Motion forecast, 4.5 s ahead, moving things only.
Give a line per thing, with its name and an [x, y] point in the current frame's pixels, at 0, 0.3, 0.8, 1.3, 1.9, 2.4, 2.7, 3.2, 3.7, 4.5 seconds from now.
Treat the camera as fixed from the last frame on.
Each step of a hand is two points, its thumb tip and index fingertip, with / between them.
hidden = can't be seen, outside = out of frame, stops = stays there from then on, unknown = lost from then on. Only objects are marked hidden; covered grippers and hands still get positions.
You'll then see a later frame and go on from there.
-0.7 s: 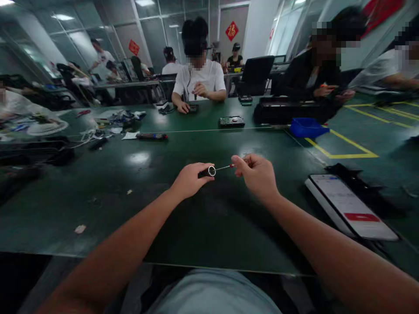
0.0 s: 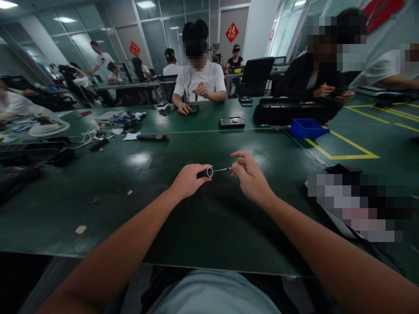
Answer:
black cylindrical device with silver rim: [205, 174] [205, 174] [205, 174] [205, 174] [202, 171] [204, 173] [206, 175] [196, 160] [212, 179] [182, 169]
small red-handled screwdriver: [229, 168] [230, 169] [229, 169] [230, 168] [234, 165] [230, 164] [231, 167] [234, 164] [239, 158] [237, 159]
small silver metal insert: hidden hidden hidden hidden [206, 170] [210, 173] [213, 175] [219, 181] [217, 180] hidden
left hand: [210, 178]/[213, 168] [210, 178]/[213, 169] [210, 179]/[213, 169] [210, 179]/[214, 169] [206, 175]/[209, 165] [209, 178]/[213, 167] [210, 181]/[213, 170] [202, 159]/[204, 158] [218, 182]/[218, 176] [193, 158]/[195, 161]
right hand: [234, 164]/[231, 156] [235, 160]/[230, 164] [234, 162]/[229, 166] [234, 161]/[230, 164] [242, 154]/[239, 160] [236, 158]/[233, 161] [234, 160]/[232, 164] [238, 157]/[235, 161] [245, 153]/[241, 156] [243, 154]/[239, 157]

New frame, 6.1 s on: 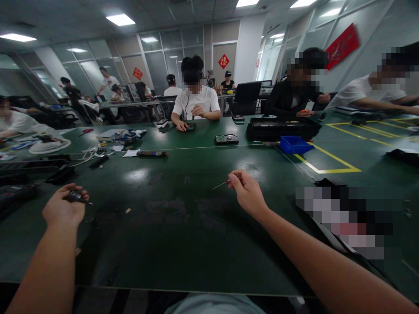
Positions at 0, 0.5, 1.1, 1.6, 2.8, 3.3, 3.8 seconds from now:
black cylindrical device with silver rim: [77, 197] [79, 196] [79, 196] [80, 196] [65, 200] [65, 202] [80, 192]
left hand: [77, 194]/[72, 188] [80, 193]/[77, 187] [80, 192]/[79, 186] [80, 195]/[78, 187] [66, 197]/[61, 190] [62, 198]/[59, 192] [81, 190]/[83, 180]

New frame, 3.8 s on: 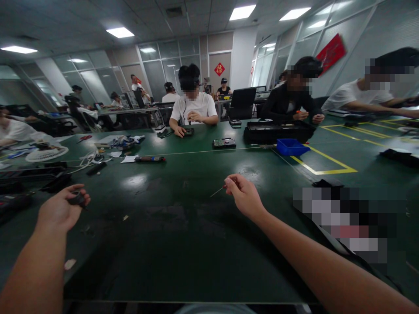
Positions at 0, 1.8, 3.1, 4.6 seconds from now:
black cylindrical device with silver rim: [77, 200] hidden [202, 195] [202, 195]

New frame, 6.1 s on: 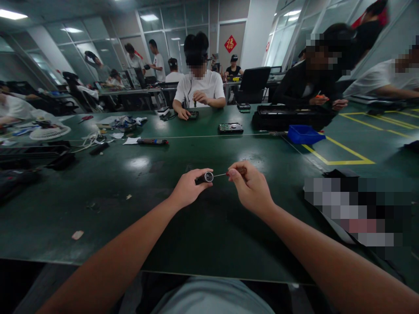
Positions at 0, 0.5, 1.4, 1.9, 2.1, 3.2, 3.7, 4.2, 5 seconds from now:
left hand: [211, 184]/[213, 171] [211, 186]/[214, 173] [209, 184]/[212, 172] [210, 184]/[213, 172] [210, 184]/[213, 172] [211, 187]/[213, 181] [208, 184]/[210, 177] [210, 189]/[215, 179] [210, 186]/[213, 174]
right hand: [231, 170]/[228, 172] [228, 168]/[230, 173] [231, 168]/[229, 168] [237, 161]/[234, 167] [235, 162]/[232, 167] [226, 169]/[228, 172] [230, 166]/[228, 172] stops

